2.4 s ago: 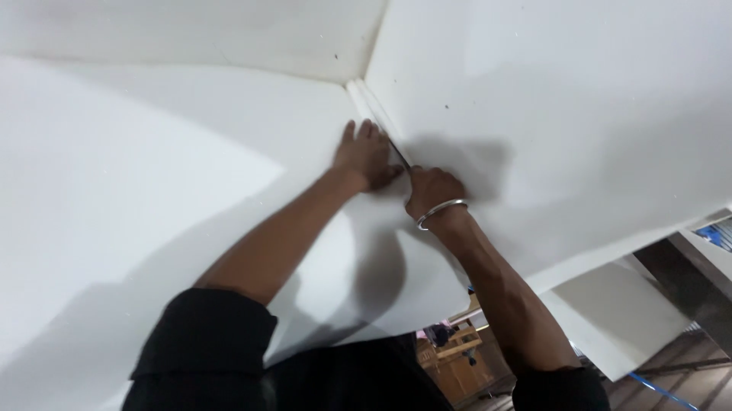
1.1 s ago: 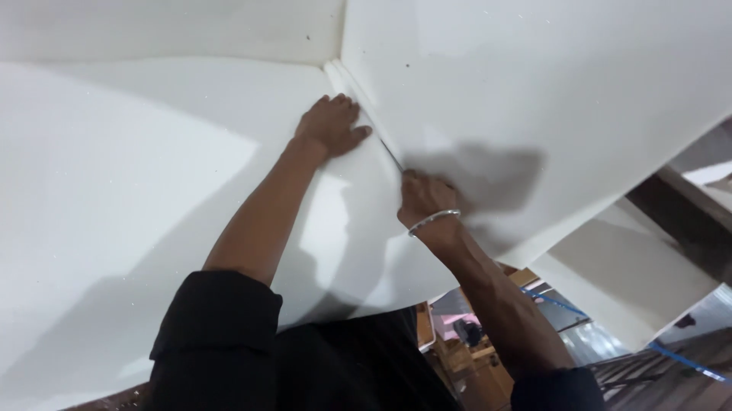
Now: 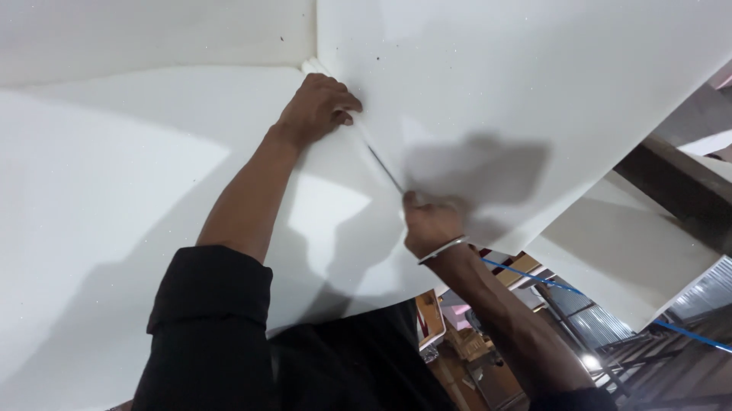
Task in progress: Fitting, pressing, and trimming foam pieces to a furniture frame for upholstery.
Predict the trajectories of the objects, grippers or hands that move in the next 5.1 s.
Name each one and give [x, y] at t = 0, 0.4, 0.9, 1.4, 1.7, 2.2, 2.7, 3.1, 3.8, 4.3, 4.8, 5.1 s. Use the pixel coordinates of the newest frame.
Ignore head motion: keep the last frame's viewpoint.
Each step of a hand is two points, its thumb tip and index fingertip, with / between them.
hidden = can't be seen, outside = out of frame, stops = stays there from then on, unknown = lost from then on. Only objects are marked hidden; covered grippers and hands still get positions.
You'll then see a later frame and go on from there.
long dark hacksaw blade: [381, 164] [388, 182] [394, 184] [399, 191] [393, 187] [411, 212] [431, 231] [580, 246] [460, 180] [429, 242] [422, 225] [425, 225]
left hand: [346, 125]/[351, 116] [344, 112]/[347, 114] [340, 108]/[347, 109] [335, 115]/[344, 109] [341, 109]/[347, 108] [338, 112]/[347, 110] [357, 132]/[360, 120] [404, 207]/[391, 187] [401, 203]/[400, 193] [394, 201]/[396, 195] [392, 190]/[397, 191] [390, 182]/[400, 188]
right hand: [421, 225]/[413, 200] [431, 229]/[425, 208] [434, 239]/[426, 215] [432, 235]/[427, 214] [428, 229]/[421, 209] [451, 256]/[443, 235] [466, 288]/[466, 263] [550, 341]/[543, 330] [467, 261]/[464, 245] [481, 301]/[477, 285] [474, 287]/[466, 263] [480, 287]/[467, 264]

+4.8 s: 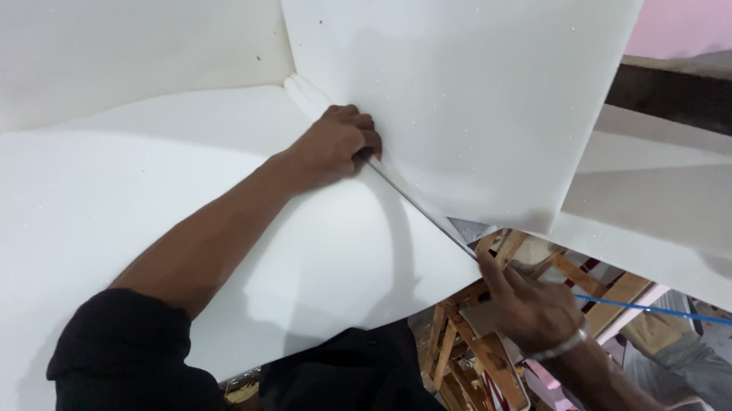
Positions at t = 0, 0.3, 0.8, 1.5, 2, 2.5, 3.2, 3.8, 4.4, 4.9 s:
left hand: [363, 157]/[370, 159] [358, 147]/[372, 153] [359, 149]/[365, 149] [358, 141]/[363, 147] [355, 140]/[364, 142] [356, 140]/[364, 141] [358, 147]/[371, 143] [360, 140]/[365, 141] [359, 133]/[362, 133] [356, 134]/[361, 132]
right hand: [501, 280]/[484, 249] [508, 278]/[487, 250] [509, 278]/[490, 246] [490, 265]/[473, 244] [495, 280]/[481, 248] [490, 268]/[479, 244] [495, 254]/[478, 236] [468, 236]/[455, 229] [495, 262]/[486, 260] [476, 243]/[463, 233]

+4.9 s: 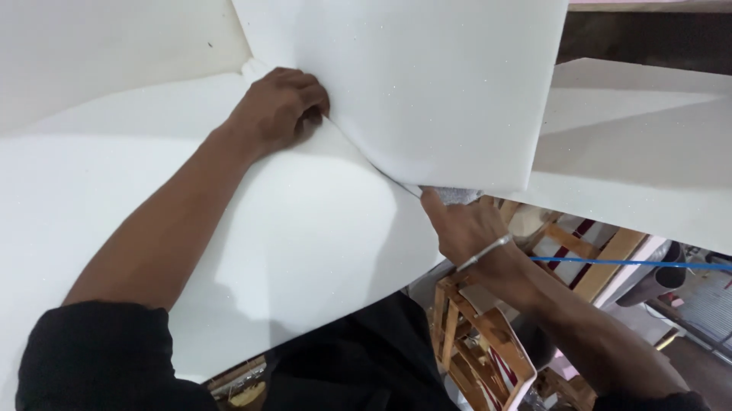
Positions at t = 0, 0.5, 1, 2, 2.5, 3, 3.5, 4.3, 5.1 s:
long dark hacksaw blade: [389, 177] [391, 184] [541, 285] [426, 56] [434, 67] [446, 76] [470, 85] [486, 94] [358, 65]
long white foam scrap: hidden hidden hidden [313, 105] [273, 48] outside outside stops
left hand: [313, 112]/[318, 108] [317, 110]/[320, 108] [305, 108]/[314, 105] [278, 94]/[285, 80] [295, 102]/[255, 55] [176, 30]/outside [292, 106]/[268, 78] [279, 88]/[272, 82] [247, 93]/[252, 88]
right hand: [448, 211]/[434, 203] [441, 219]/[441, 227] [588, 297]/[570, 276] [363, 172]/[390, 175] [367, 175]/[391, 178] [380, 177]/[390, 179] [383, 180]/[391, 181] [383, 192]/[389, 182] [360, 159]/[369, 153]

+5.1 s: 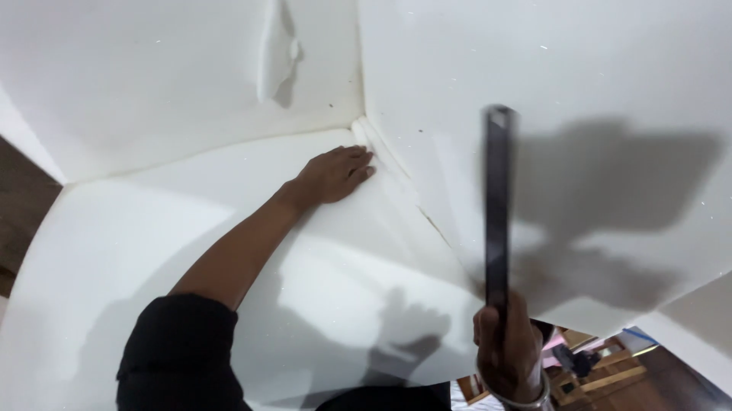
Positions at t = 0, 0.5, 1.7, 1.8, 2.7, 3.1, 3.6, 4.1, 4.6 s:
long dark hacksaw blade: [498, 211] [380, 154] [366, 142] [368, 143] [388, 164] [390, 165] [395, 172] [420, 200] [431, 214]
left hand: [368, 172]/[368, 159] [367, 147]/[368, 131] [361, 148]/[354, 151] [360, 148]/[354, 150] [357, 142]/[357, 139] [359, 144]/[361, 138] [359, 144]/[364, 137] [359, 147]/[365, 137] [408, 203]/[412, 181]
right hand: [489, 310]/[493, 298] [424, 232]/[423, 191] [404, 193]/[409, 184] [404, 189]/[409, 184] [424, 203]/[424, 192] [420, 209]/[423, 200] [424, 214]/[426, 207] [463, 250]/[455, 224] [469, 267]/[460, 232]

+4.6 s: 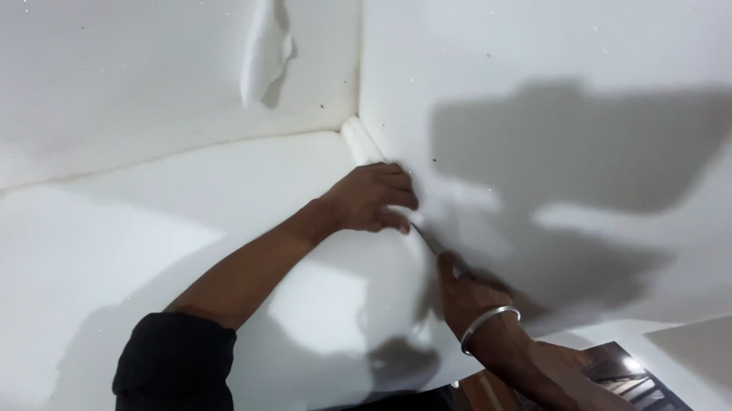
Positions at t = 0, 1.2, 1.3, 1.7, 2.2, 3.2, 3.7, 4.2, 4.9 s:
long dark hacksaw blade: [424, 239] [543, 322] [552, 313] [674, 294] [699, 265] [681, 278] [676, 285] [682, 279] [676, 279]
small white foam scrap: hidden [408, 195] [404, 204] [414, 212] [404, 214] [385, 177] [363, 134] [296, 73] outside
left hand: [404, 231]/[409, 207] [403, 198]/[405, 190] [414, 217]/[408, 197] [420, 240]/[399, 192] [394, 205]/[394, 196] [386, 182]/[384, 167] [380, 182]/[344, 148] [331, 101]/[296, 83] [385, 185]/[364, 148]
right hand: [462, 296]/[454, 259] [553, 392]/[562, 365] [561, 382]/[575, 364] [580, 325]/[583, 317] [624, 330]/[611, 306] [613, 330]/[606, 312] [608, 327]/[598, 311] [611, 330]/[598, 313] [609, 319]/[602, 304]

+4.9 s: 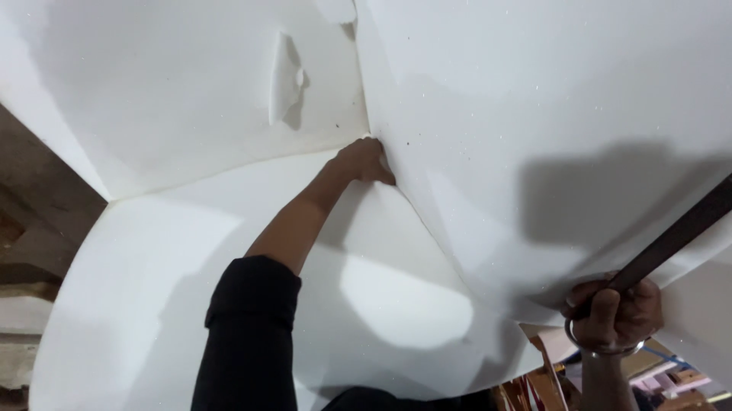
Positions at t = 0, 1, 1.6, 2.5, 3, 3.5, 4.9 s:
long dark hacksaw blade: [681, 234] [362, 169] [362, 160] [373, 166] [382, 172] [615, 224] [679, 266]
left hand: [391, 184]/[374, 156] [378, 168]/[362, 167] [375, 171]/[363, 165] [370, 170]/[362, 168] [370, 168]/[364, 166] [377, 165]/[368, 143] [381, 174]/[372, 152]
right hand: [613, 288]/[607, 275] [404, 244]/[405, 199] [396, 206]/[401, 197] [410, 215]/[414, 212] [410, 216]/[414, 215] [611, 352]/[596, 302] [566, 305]/[572, 277]

